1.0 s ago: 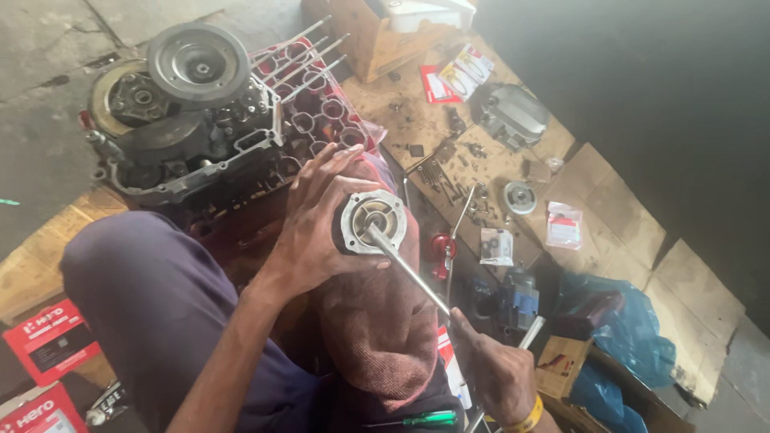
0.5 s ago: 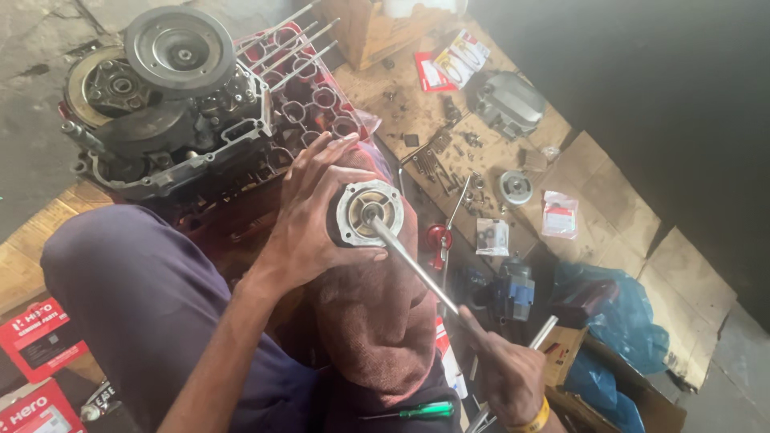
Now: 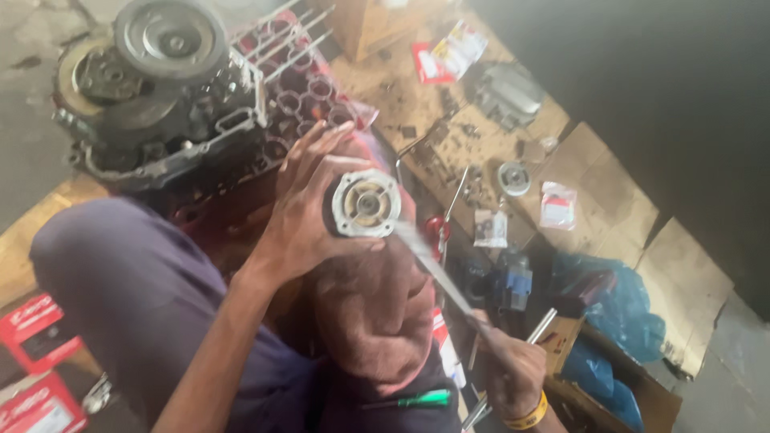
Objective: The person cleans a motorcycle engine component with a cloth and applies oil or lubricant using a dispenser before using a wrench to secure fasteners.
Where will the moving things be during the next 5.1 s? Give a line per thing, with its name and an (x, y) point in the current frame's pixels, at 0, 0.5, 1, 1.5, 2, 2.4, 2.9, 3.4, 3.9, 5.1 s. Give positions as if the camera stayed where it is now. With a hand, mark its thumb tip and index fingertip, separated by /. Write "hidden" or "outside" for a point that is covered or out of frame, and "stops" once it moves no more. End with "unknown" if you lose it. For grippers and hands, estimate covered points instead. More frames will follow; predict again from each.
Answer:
round metal engine housing: (366, 203) (367, 199) (365, 200) (364, 198) (365, 198) (364, 197) (363, 195) (361, 203) (364, 197) (392, 234)
T-handle socket wrench: (461, 303) (474, 297) (454, 291) (441, 285) (438, 286) (446, 285) (434, 283) (448, 295) (476, 297) (487, 329)
left hand: (383, 243)/(364, 159) (382, 244)/(361, 161) (384, 240)/(359, 159) (383, 240)/(359, 158) (383, 240)/(361, 160) (382, 236)/(359, 160) (383, 238)/(360, 158) (385, 241)/(359, 158) (377, 245)/(358, 162) (436, 309)/(386, 166)
right hand: (486, 345)/(478, 313) (494, 332)/(492, 300) (481, 339)/(470, 308) (480, 342)/(462, 302) (472, 338)/(462, 304) (475, 339)/(467, 300) (465, 343)/(457, 310) (478, 332)/(470, 318) (497, 348)/(493, 312) (491, 345)/(483, 329)

